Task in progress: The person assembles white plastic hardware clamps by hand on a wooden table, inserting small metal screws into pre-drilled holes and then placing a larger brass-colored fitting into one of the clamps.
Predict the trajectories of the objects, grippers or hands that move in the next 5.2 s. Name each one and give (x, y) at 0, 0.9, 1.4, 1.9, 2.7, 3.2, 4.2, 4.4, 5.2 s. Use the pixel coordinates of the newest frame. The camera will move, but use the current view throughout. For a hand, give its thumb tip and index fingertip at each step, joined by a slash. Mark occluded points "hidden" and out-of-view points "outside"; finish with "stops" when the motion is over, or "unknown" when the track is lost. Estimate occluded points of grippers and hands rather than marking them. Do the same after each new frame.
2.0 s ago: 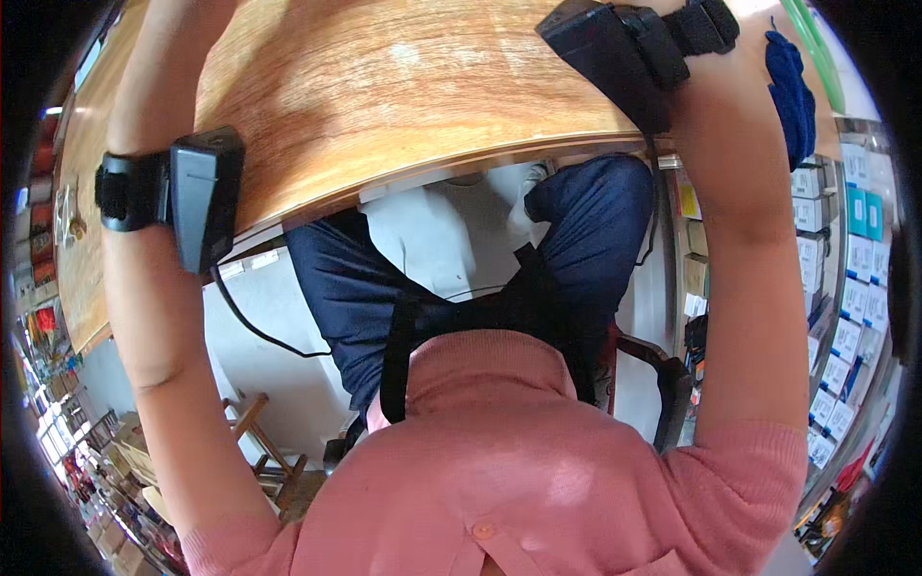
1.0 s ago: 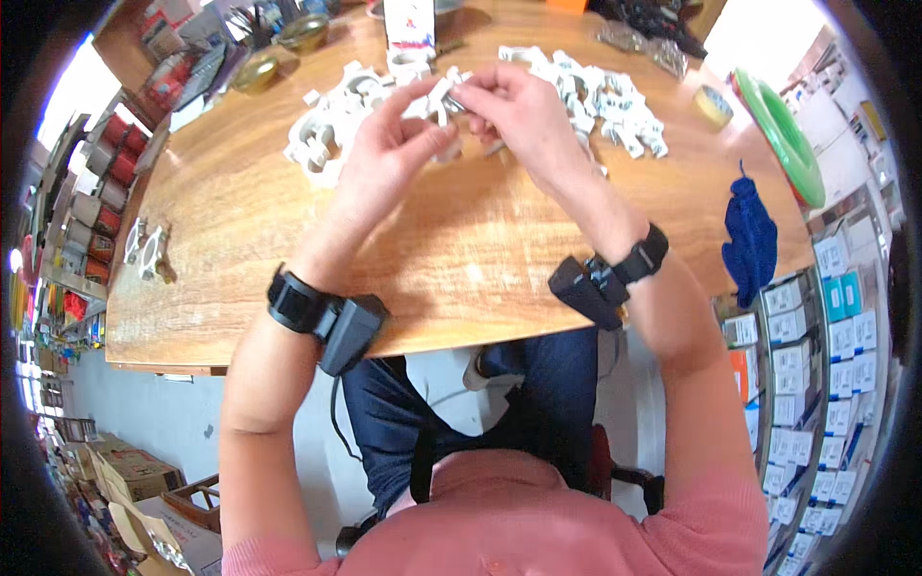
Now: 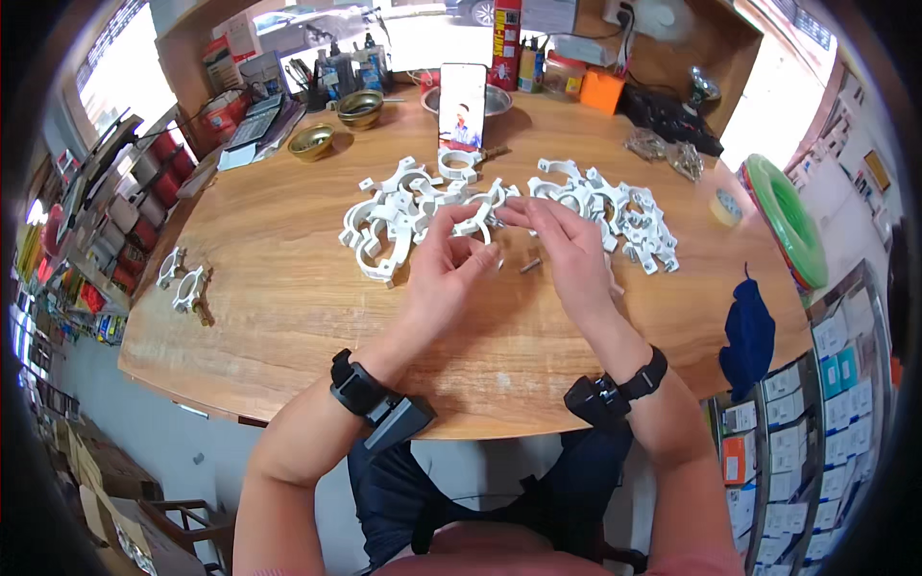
right hand: (546, 203)/(523, 203) (533, 198)/(514, 202) (534, 201)/(517, 198) (507, 212)/(490, 226) (501, 220)/(493, 231) (508, 215)/(495, 236) (507, 220)/(494, 228) (503, 227)/(492, 232) (502, 229)/(509, 223)

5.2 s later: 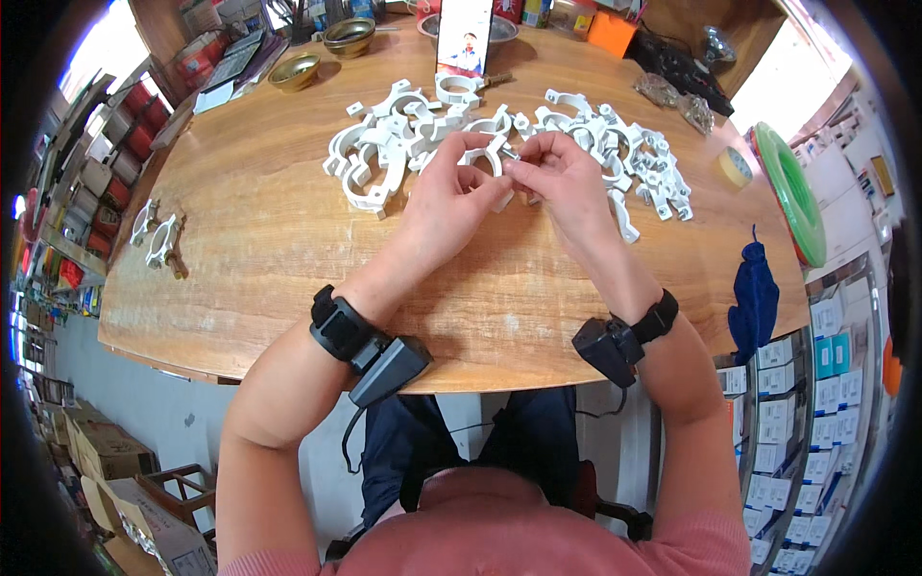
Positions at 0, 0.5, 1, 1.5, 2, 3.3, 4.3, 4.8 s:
white plastic clamp half: (490, 156) (474, 155) (460, 177) (463, 188) (472, 191) (477, 181) (524, 161) (503, 143)
small metal screw: (506, 153) (504, 152) (502, 150) (500, 149) (502, 158) (514, 189) hidden hidden
small metal screw: hidden hidden (437, 211) (461, 233) (466, 234) (498, 227) (546, 163) (520, 137)
small metal nut: (511, 156) (507, 169) (504, 187) (501, 205) stops
small metal nut: hidden hidden hidden (466, 232) (472, 233) (503, 221) (549, 164) (523, 139)
left hand: (505, 182)/(486, 149) (485, 165)/(471, 142) (457, 146)/(481, 140) (470, 151)/(491, 163) (479, 147)/(502, 149) (475, 134)/(484, 126) (523, 191)/(516, 116) (514, 182)/(499, 119)
right hand: (511, 159)/(518, 153) (513, 172)/(520, 161) (494, 213)/(498, 196) (513, 153)/(501, 145) (513, 155)/(506, 151) (526, 197)/(526, 185) (555, 149)/(538, 174) (556, 128)/(539, 130)

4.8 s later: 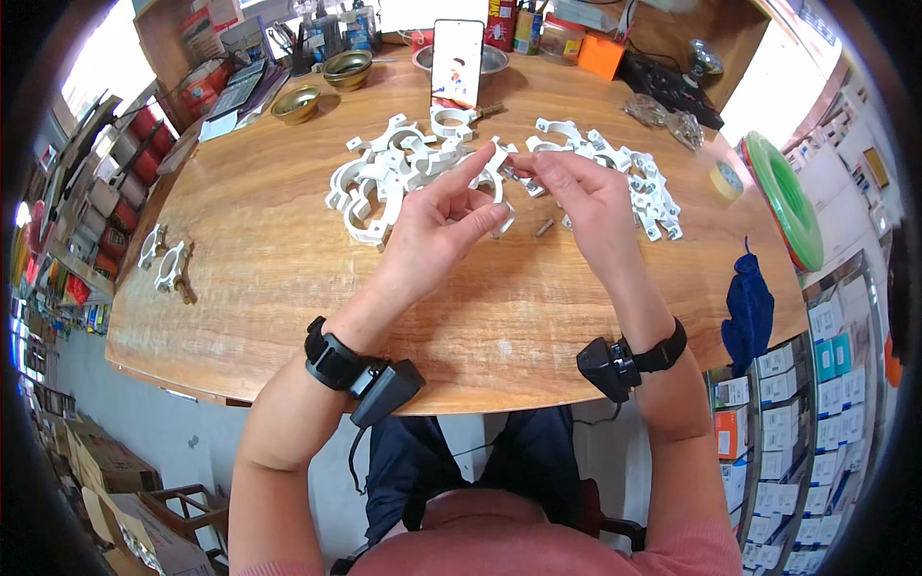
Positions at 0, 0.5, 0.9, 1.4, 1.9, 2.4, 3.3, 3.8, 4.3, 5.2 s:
white plastic clamp half: (493, 176) (488, 172) (484, 174) (480, 178) (484, 178) (482, 179) (482, 180) (483, 179) (462, 197) (468, 220)
small metal nut: (511, 171) (505, 172) (504, 178) (500, 181) (501, 179) (500, 180) (497, 182) (500, 182) (497, 217) (498, 224)
left hand: (504, 213)/(489, 152) (499, 206)/(482, 152) (498, 210)/(479, 160) (497, 214)/(477, 167) (497, 211)/(480, 165) (493, 215)/(477, 168) (493, 214)/(474, 167) (494, 213)/(478, 166) (468, 188)/(464, 162) (482, 184)/(506, 180)
right hand: (541, 160)/(527, 162) (566, 142)/(533, 141) (531, 158)/(510, 172) (538, 156)/(515, 160) (513, 173)/(503, 181) (513, 171)/(496, 194) (505, 182)/(495, 197) (511, 176)/(502, 180) (505, 214)/(504, 212) (512, 177)/(491, 187)

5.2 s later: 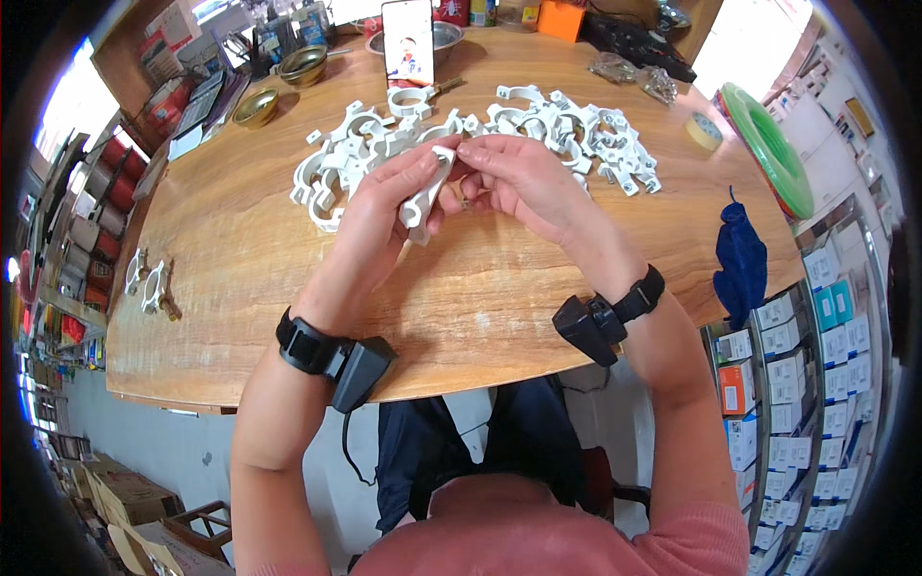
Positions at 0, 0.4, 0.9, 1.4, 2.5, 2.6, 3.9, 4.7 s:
white plastic clamp half: (425, 194) (426, 188) (422, 184) (312, 153) (340, 148) (340, 146) (384, 175) (366, 182)
white plastic clamp half: hidden hidden hidden hidden (394, 98) (395, 96) (398, 120) (403, 138)
small metal screw: (457, 154) (457, 155) (471, 144) (489, 174) hidden hidden hidden (508, 193)
left hand: (433, 155)/(460, 149) (440, 161)/(455, 148) (438, 163)/(442, 157) (275, 112)/(316, 99) (318, 106)/(364, 92) (317, 105)/(366, 89) (357, 122)/(380, 97) (339, 122)/(378, 108)
right hand: (466, 145)/(447, 158) (467, 146)/(455, 169) (483, 137)/(478, 158) (486, 188)/(489, 180) (448, 109)/(424, 109) (449, 112)/(426, 112) (414, 167)/(416, 149) (506, 177)/(500, 171)

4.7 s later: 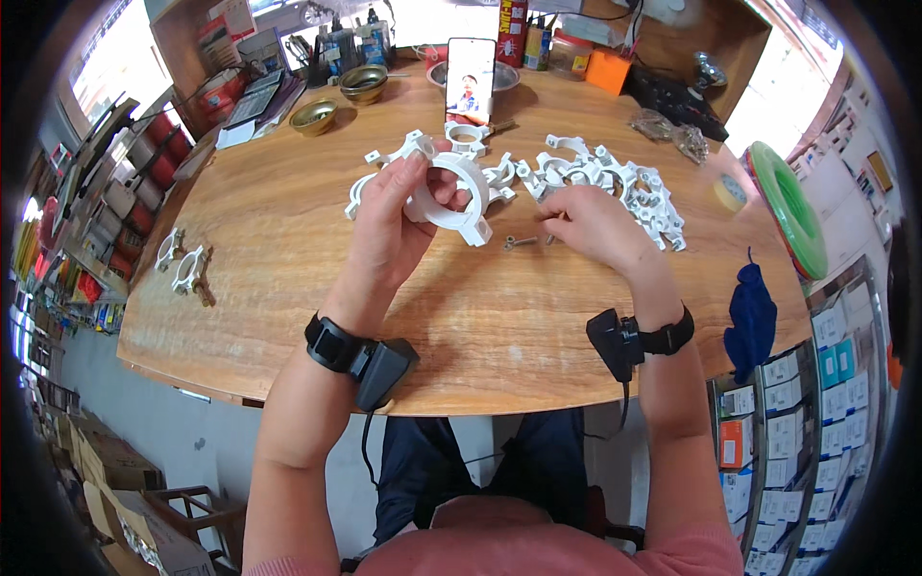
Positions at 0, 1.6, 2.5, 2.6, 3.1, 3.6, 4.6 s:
white plastic clamp half: (432, 213) (494, 245) (477, 216) (479, 211) (494, 236) (483, 248) (462, 216)
white plastic clamp half: (471, 179) (532, 241) (499, 205) (500, 200) (506, 240) (479, 207) (486, 242)
small metal screw: (549, 238) (523, 188) (509, 193) (475, 201) (507, 191) (468, 165) hidden
left hand: (416, 155)/(450, 146) (504, 209)/(520, 203) (508, 214)/(507, 180) (506, 210)/(505, 178) (491, 193)/(496, 178) (454, 166)/(472, 172) (462, 171)/(462, 184)
right hand: (549, 223)/(544, 217) (530, 191)/(534, 182) (523, 197)/(521, 195) (519, 199)/(517, 195) (518, 192)/(512, 187) (529, 179)/(525, 174) (487, 223)/(511, 244)

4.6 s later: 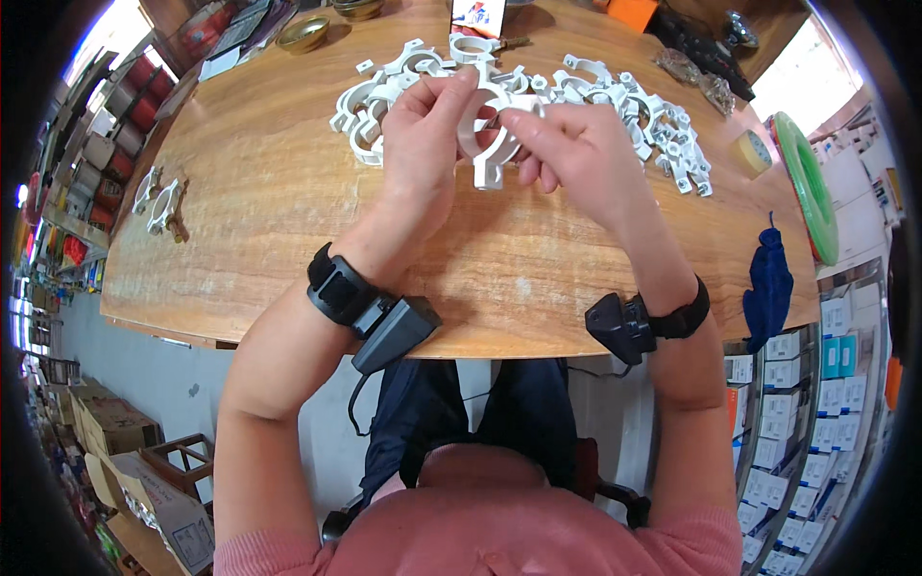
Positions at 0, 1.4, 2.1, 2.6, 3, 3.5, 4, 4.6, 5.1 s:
white plastic clamp half: (470, 122) (463, 170) (469, 166) (467, 165) (463, 167) (466, 166) (465, 160) stops
white plastic clamp half: (497, 154) (477, 162) (493, 166) (489, 165) (485, 165) (487, 166) (487, 160) stops
small metal nut: hidden (526, 162) (516, 120) (513, 117) (517, 120) (518, 120) (511, 110) stops
left hand: (473, 70)/(472, 87) (483, 115)/(499, 125) (492, 115)/(501, 126) (486, 112)/(502, 124) (491, 110)/(509, 119) (495, 111)/(509, 121) (486, 106)/(505, 117) (482, 102)/(500, 115) (479, 102)/(496, 113)
right hand: (502, 129)/(527, 160) (551, 162)/(546, 157) (525, 135)/(529, 119) (527, 132)/(521, 110) (528, 135)/(524, 111) (530, 130)/(529, 113) (544, 124)/(534, 105) (553, 121)/(533, 104) (550, 120)/(530, 104)

